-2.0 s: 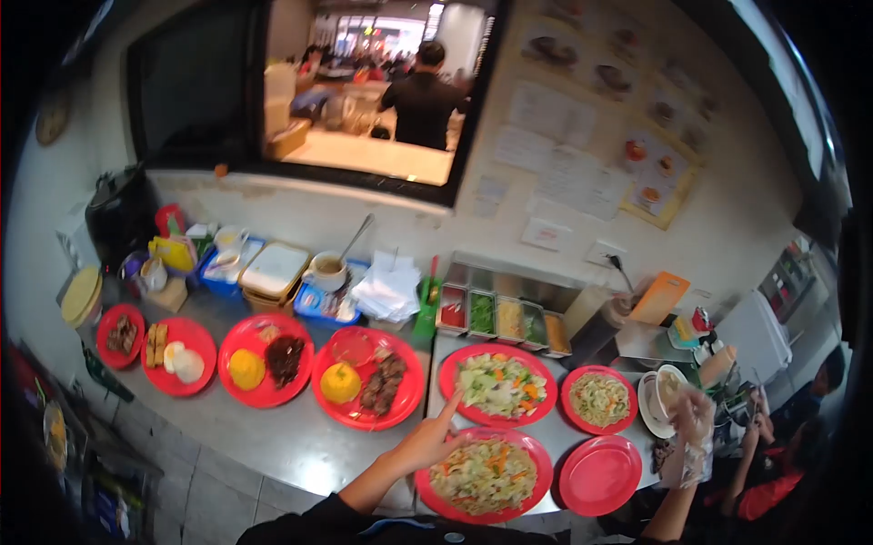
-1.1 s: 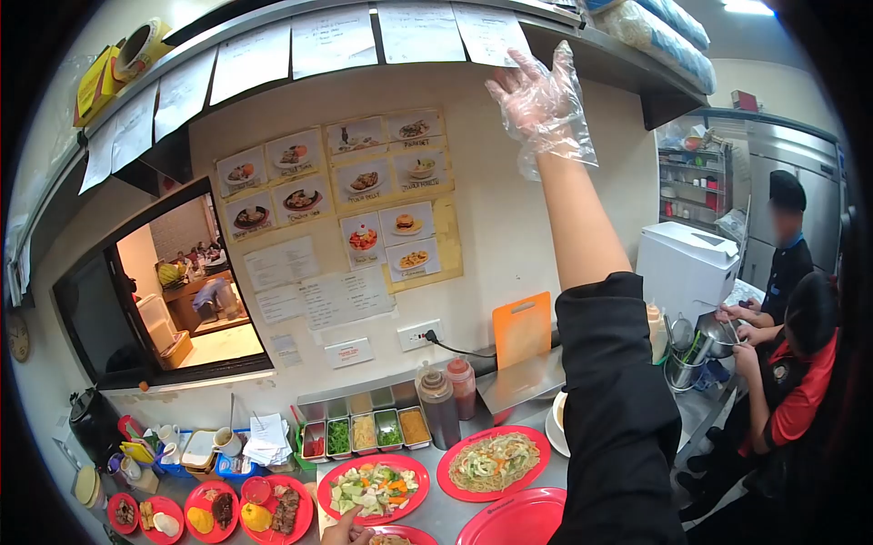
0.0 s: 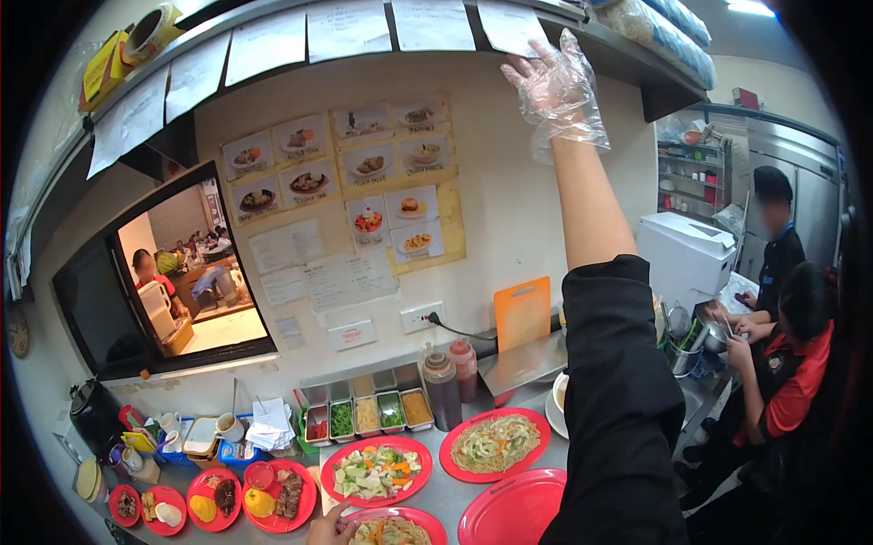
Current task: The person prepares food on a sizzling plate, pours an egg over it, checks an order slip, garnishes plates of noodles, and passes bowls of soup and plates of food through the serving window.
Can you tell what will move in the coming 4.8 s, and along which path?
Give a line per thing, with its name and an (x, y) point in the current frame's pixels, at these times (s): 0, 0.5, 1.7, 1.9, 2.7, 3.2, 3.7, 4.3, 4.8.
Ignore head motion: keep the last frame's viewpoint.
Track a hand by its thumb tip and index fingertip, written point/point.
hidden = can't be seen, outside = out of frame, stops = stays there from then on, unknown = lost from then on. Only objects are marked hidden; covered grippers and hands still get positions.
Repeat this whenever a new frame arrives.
white bowl of soup: (561, 395) (561, 395) (592, 389) (591, 382) (407, 375) (235, 373) (195, 363) (236, 384) (403, 430)
white plate with logo: (554, 413) (554, 413) (585, 410) (584, 406) (398, 416) (235, 406) (200, 394) (241, 418) (405, 471)
left hand: (355, 524)/(348, 504) (453, 478)/(455, 465) (557, 374)/(558, 388) (552, 366)/(553, 384) (328, 359)/(348, 386) (182, 358)/(205, 386) (152, 355)/(172, 380) (179, 372)/(206, 400) (320, 415)/(344, 442)
right hand: (568, 41)/(531, 49) (637, 362)/(636, 354) (635, 389)/(628, 393) (637, 380)/(630, 386) (474, 360)/(470, 378) (260, 360)/(275, 379) (212, 348)/(230, 368) (274, 372)/(287, 394) (480, 420)/(473, 436)

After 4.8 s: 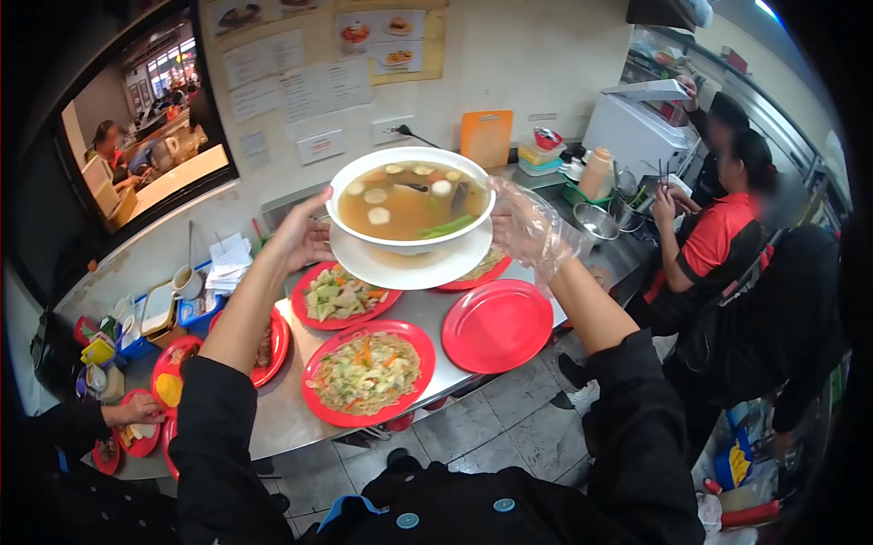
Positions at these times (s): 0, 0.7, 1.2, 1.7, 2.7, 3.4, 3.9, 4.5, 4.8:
white bowl of soup: (411, 200) (543, 203) (545, 217) stops
white plate with logo: (411, 249) (534, 229) (537, 240) stops
white plate with logo: hidden hidden hidden hidden hidden (481, 464) (561, 346) (558, 318) (500, 343)
brown cloth: (596, 279) (596, 279) (596, 279) (596, 279) (562, 291) (568, 355) (560, 316) (616, 231) (616, 231)
left hand: (327, 185)/(337, 231) (504, 181)/(503, 201) (515, 201)/(515, 215) (524, 202)/(514, 210) (376, 403)/(370, 402) (489, 486)/(472, 486) (565, 350)/(550, 344) (543, 322)/(537, 320) (510, 366)/(498, 361)
right hand: (496, 180)/(475, 210) (590, 205)/(580, 208) (583, 218)/(573, 221) (591, 223)/(581, 224) (573, 307)/(561, 285) (591, 342)/(570, 335) (577, 331)/(570, 314) (612, 224)/(606, 224) (585, 225)/(576, 233)

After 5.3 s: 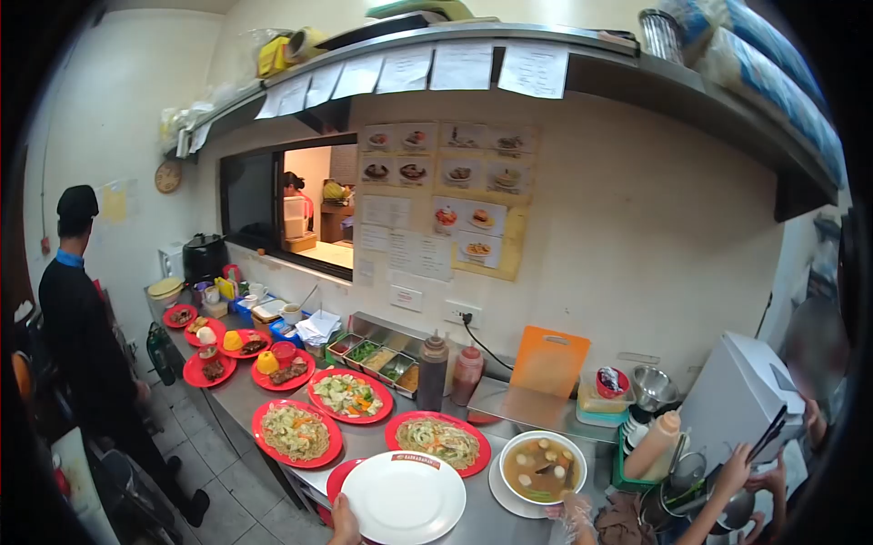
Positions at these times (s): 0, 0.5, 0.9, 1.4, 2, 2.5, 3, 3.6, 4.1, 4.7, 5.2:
white bowl of soup: (543, 467) (543, 467) (543, 467) (543, 467) (543, 467) (543, 467) (541, 467) (511, 463) (406, 485) (383, 491) (380, 489)
white plate with logo: (402, 497) (340, 236) (358, 162) (434, 121) (368, 509) (377, 506) stops
left hand: (344, 495)/(347, 487) (286, 273)/(294, 260) (303, 194)/(309, 184) (382, 145)/(382, 139) (327, 489)/(326, 483) (400, 469)/(395, 456) (503, 458)/(504, 459) (462, 451)/(464, 451) (356, 469)/(358, 468) (334, 474)/(334, 474) (330, 472)/(330, 475)
right hand: (563, 492)/(560, 495) (569, 500)/(561, 506) (570, 511)/(563, 515) (564, 512)/(561, 516) (578, 493)/(576, 494) (585, 483)/(580, 486) (584, 471)/(582, 477) (563, 464)/(562, 470) (461, 491)/(462, 499) (435, 497)/(438, 500) (439, 490)/(429, 487)

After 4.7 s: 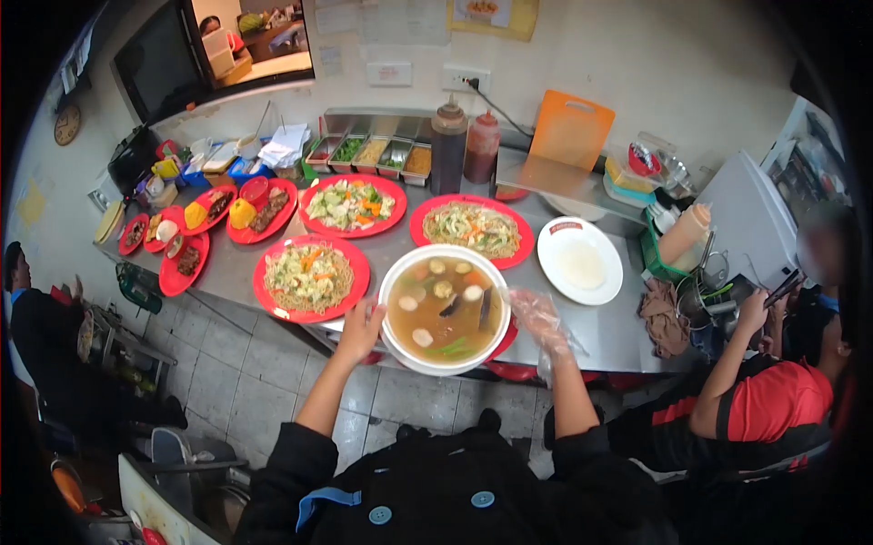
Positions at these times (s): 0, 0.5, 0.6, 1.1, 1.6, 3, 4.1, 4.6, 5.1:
white bowl of soup: (443, 309) (441, 308) (441, 307) (438, 306) (371, 283) (240, 62) (287, 51) stops
white plate with logo: (434, 347) (440, 333) (441, 332) (440, 329) (378, 324) (239, 84) (289, 66) stops
left hand: (381, 310)/(377, 309) (378, 309)/(372, 313) (376, 310)/(376, 313) (375, 308)/(378, 313) (294, 272)/(315, 286) (211, 61)/(222, 79) (236, 56)/(244, 59) (182, 114)/(192, 104) (233, 229)/(253, 209)
right hand: (509, 299)/(507, 302) (512, 289)/(492, 288) (509, 289)/(492, 288) (502, 288)/(487, 289) (444, 264)/(433, 263) (258, 42)/(265, 50) (266, 60)/(276, 62) (269, 186)/(283, 172) (305, 277)/(316, 270)

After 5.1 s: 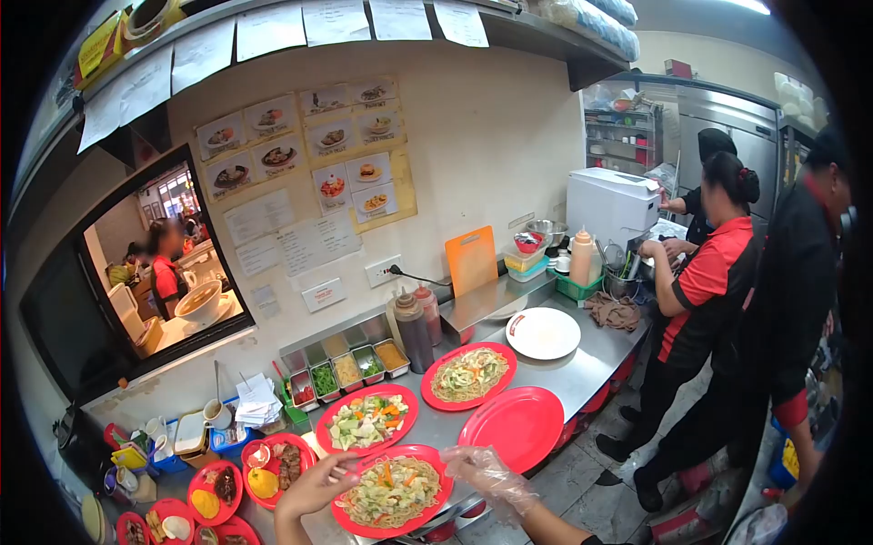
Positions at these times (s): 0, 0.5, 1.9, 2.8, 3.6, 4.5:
left hand: (355, 478)/(351, 454) (351, 520)/(345, 498) outside outside outside unknown
right hand: (452, 463)/(445, 458) (430, 482)/(426, 485) outside outside outside (448, 492)/(448, 494)

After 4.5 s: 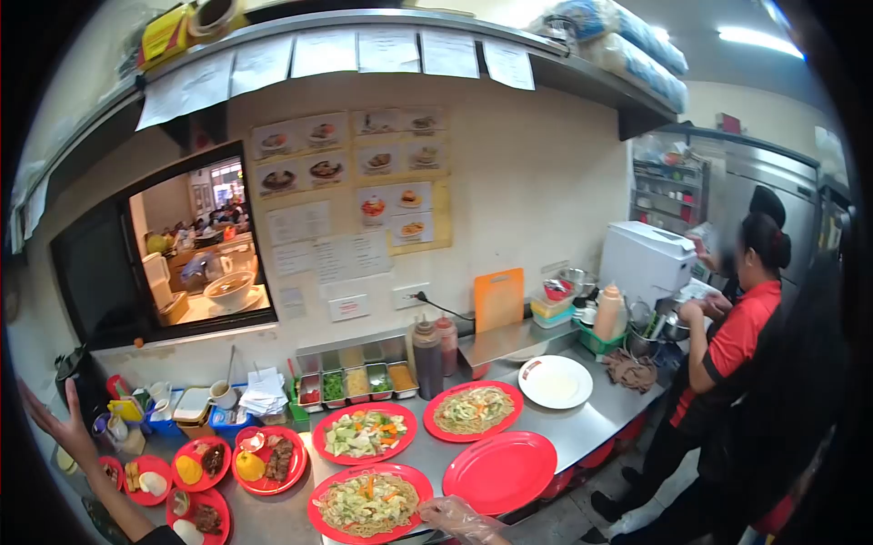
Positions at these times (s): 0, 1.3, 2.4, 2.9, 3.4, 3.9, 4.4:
red oval plate of mixed vegetables: (364, 433) (364, 433) (348, 436) (319, 414) (274, 397) (183, 356) (162, 304)
right hand: (420, 514)/(420, 517) (426, 526)/(436, 524) (403, 383)/(403, 378) (332, 382)/(331, 380) (262, 364)/(259, 358) (211, 323)/(214, 317) (260, 299)/(261, 300)

